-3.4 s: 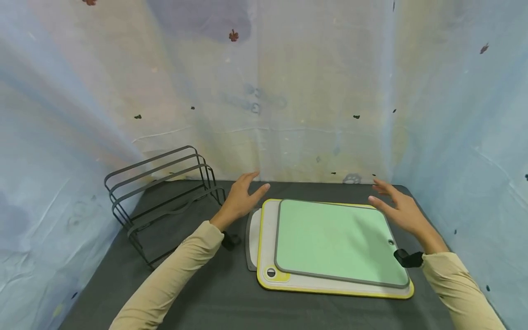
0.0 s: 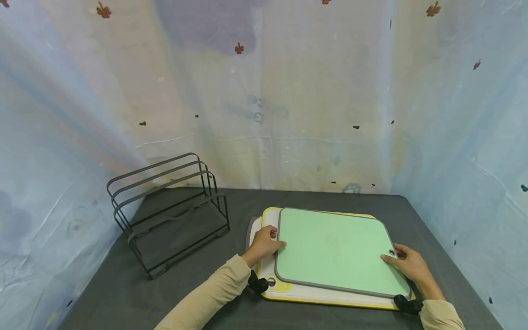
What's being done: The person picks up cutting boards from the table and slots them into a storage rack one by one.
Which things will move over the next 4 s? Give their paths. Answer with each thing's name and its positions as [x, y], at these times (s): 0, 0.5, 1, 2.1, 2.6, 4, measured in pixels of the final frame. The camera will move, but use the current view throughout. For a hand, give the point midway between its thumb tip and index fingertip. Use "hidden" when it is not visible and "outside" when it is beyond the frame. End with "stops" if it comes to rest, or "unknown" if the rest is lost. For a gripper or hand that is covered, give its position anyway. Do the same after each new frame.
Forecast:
green cutting board with gray rim: [337, 250] [337, 250] [337, 249] [334, 249] [331, 246] [321, 225]
left hand: [278, 238] [278, 239] [277, 241] [274, 239] [270, 233] [255, 212]
right hand: [387, 250] [387, 250] [387, 250] [387, 249] [385, 243] [381, 220]

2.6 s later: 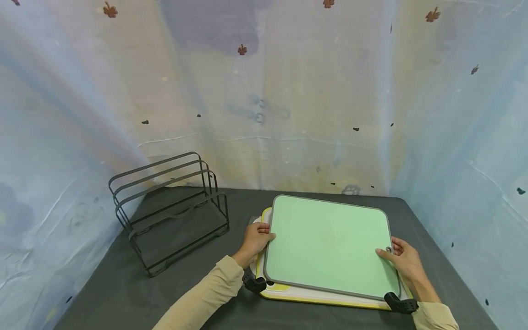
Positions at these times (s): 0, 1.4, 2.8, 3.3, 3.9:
green cutting board with gray rim: [330, 246] [321, 225] [313, 200] [310, 192] [307, 175]
left hand: [270, 232] [255, 212] [243, 191] [238, 183] [232, 168]
right hand: [383, 244] [380, 221] [373, 197] [371, 188] [371, 171]

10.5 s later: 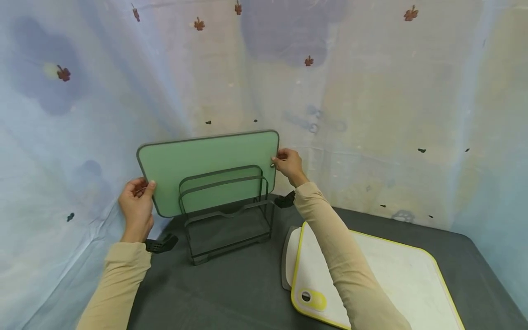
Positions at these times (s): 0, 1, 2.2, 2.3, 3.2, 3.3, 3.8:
green cutting board with gray rim: [212, 172] [220, 180] [231, 180] stops
left hand: [146, 180] [156, 182] [169, 183] [169, 183] [166, 181] [164, 181] [171, 173]
right hand: [270, 156] [275, 164] [284, 166] [285, 166] [290, 162] [292, 161] [300, 160]

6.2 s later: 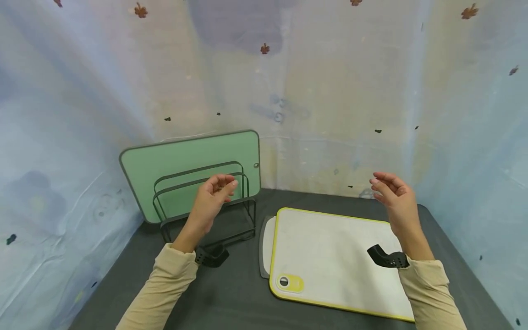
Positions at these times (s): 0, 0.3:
right hand: [371, 179] [390, 190]

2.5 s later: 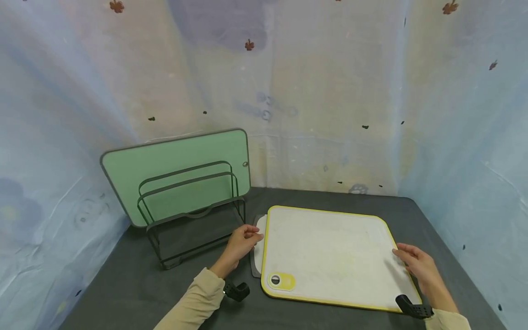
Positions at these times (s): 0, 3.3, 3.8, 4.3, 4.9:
left hand: [257, 234] [264, 246] [263, 245] [263, 243] [263, 238]

